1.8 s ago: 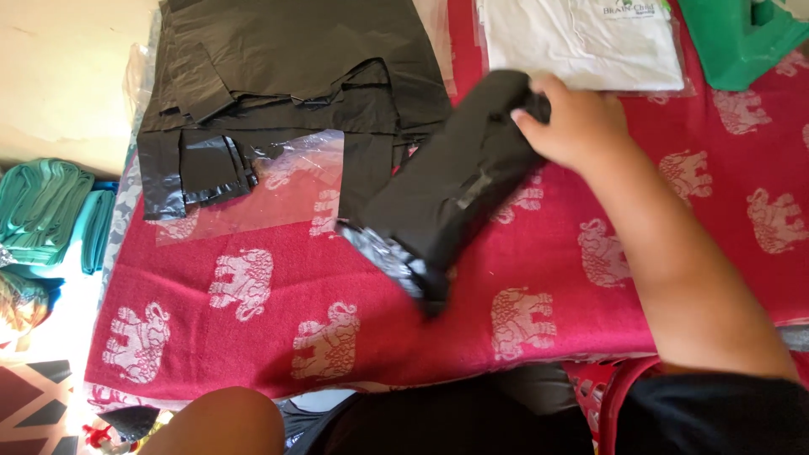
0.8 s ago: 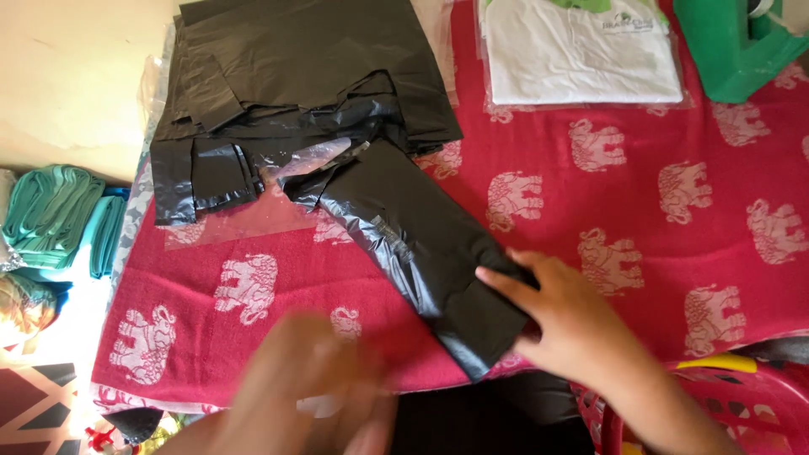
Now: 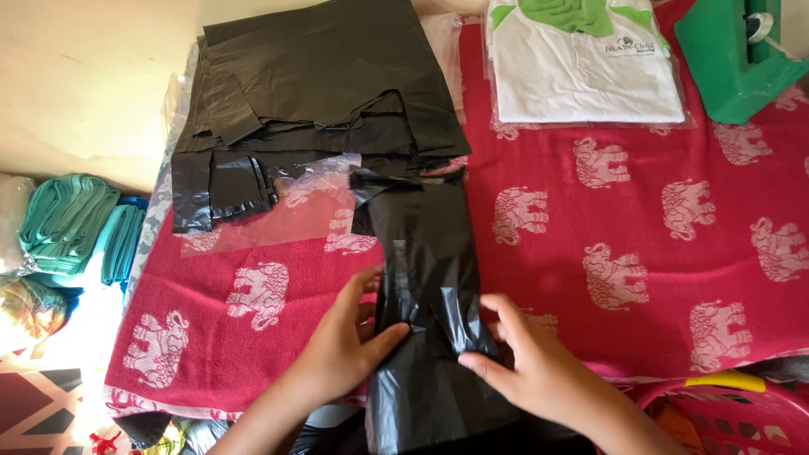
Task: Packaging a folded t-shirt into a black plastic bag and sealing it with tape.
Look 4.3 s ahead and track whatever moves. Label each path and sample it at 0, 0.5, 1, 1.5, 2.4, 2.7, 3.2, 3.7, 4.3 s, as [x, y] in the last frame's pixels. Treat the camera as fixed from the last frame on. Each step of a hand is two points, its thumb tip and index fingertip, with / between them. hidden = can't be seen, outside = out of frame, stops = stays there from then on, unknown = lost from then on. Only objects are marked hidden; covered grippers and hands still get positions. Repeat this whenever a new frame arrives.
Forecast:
black plastic-wrapped package: [427, 297] [433, 210] [434, 210] [436, 207] [438, 196] [440, 196] [439, 196] [442, 194] [439, 186]
left hand: [402, 334]/[388, 270] [407, 242]/[392, 187] [397, 328]/[425, 295] [408, 314]/[420, 287] [395, 287]/[408, 284] [395, 286]/[408, 283] [397, 302]/[415, 279] [413, 290]/[425, 269] [414, 277]/[417, 254]
right hand: [468, 363]/[475, 307] [471, 260]/[481, 216] [506, 312]/[479, 283] [479, 306]/[468, 280] [497, 281]/[479, 276] [491, 279]/[481, 277] [494, 291]/[477, 283] [445, 301]/[439, 254] [438, 271]/[441, 252]

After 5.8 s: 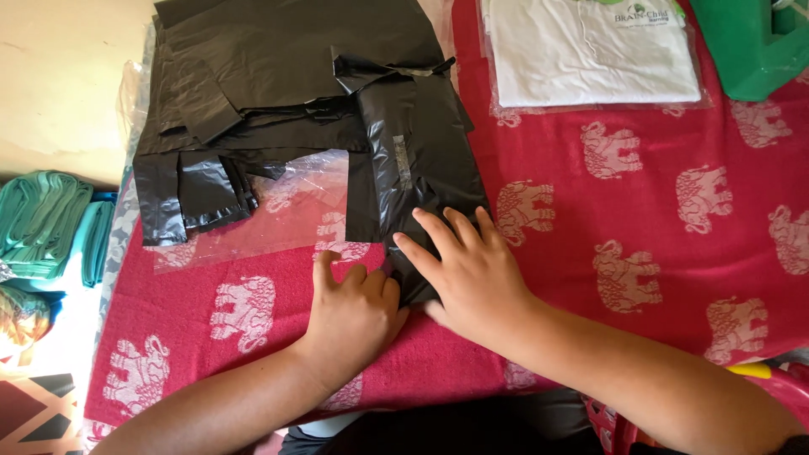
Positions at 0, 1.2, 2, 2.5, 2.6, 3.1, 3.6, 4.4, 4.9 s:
left hand: [396, 302]/[384, 288] [398, 273]/[414, 258] [391, 286]/[393, 286] [380, 275]/[390, 274] [380, 280]/[389, 276] [401, 297]/[418, 277] [406, 298]/[420, 268] [406, 293]/[400, 278] [385, 283]/[379, 277]
right hand: [432, 297]/[403, 233] [466, 266]/[461, 247] [497, 272]/[487, 268] [502, 267]/[495, 273] [500, 267]/[493, 273] [492, 270]/[487, 267] [479, 277]/[473, 277] [483, 277]/[482, 274] [485, 275]/[487, 274]

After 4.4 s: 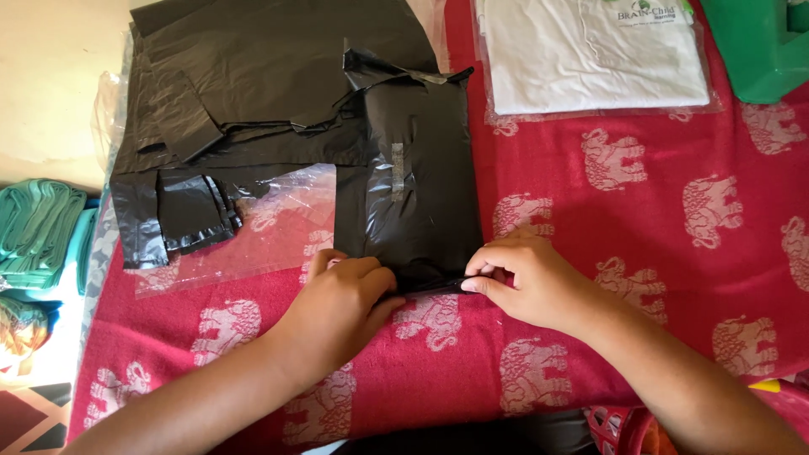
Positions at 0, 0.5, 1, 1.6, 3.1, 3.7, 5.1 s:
black plastic-wrapped package: [421, 185] [420, 185] [418, 189] [417, 188] [424, 179] [426, 182] [425, 203]
left hand: [394, 306]/[388, 291] [371, 297]/[365, 291] [364, 290]/[357, 288] [391, 347]/[402, 314] [447, 362]/[436, 279] [444, 360]/[438, 274] [429, 290]/[434, 283]
right hand: [473, 286]/[472, 284] [475, 284]/[477, 284] [475, 293]/[481, 286] [469, 284]/[482, 285] [455, 292]/[462, 293] [455, 321]/[469, 298] outside

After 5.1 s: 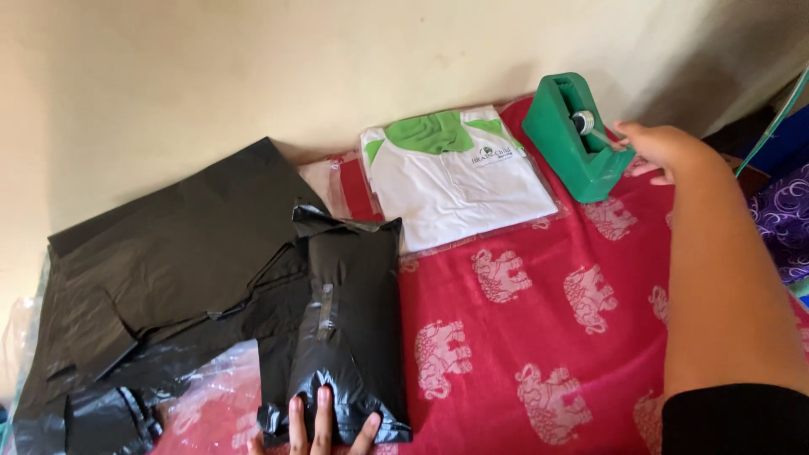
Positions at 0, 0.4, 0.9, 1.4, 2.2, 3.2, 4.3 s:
strip of clear tape: [604, 138] [607, 122] [622, 116] [620, 134] stops
right hand: [621, 124]/[618, 149] [617, 125]/[618, 139] [647, 112]/[643, 119] [652, 130]/[647, 142] [638, 128]/[636, 143] [641, 138]/[634, 146] [637, 144]/[626, 153]

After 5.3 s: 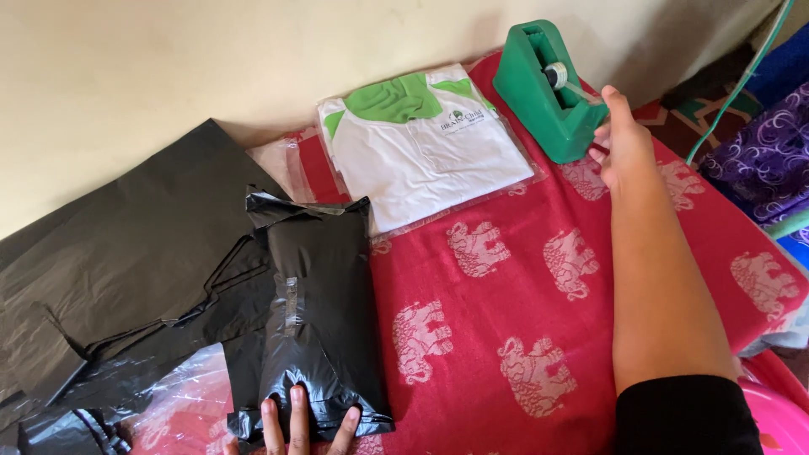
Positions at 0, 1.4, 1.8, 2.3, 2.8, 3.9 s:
right hand: [615, 90]/[597, 110] [608, 105]/[599, 112] [603, 104]/[594, 114] [599, 104]/[595, 110] [626, 93]/[606, 115] [606, 135]/[597, 124]

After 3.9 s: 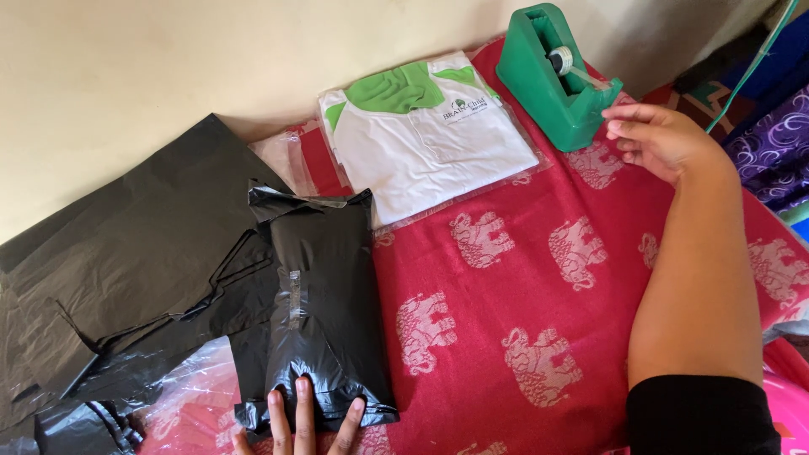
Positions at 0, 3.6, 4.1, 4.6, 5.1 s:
black plastic-wrapped package: [325, 310] hidden hidden [352, 298] [352, 298]
right hand: [614, 125]/[605, 114] [599, 88]/[591, 101] [629, 91]/[615, 102] [617, 100]/[607, 106] [598, 102]/[588, 113]

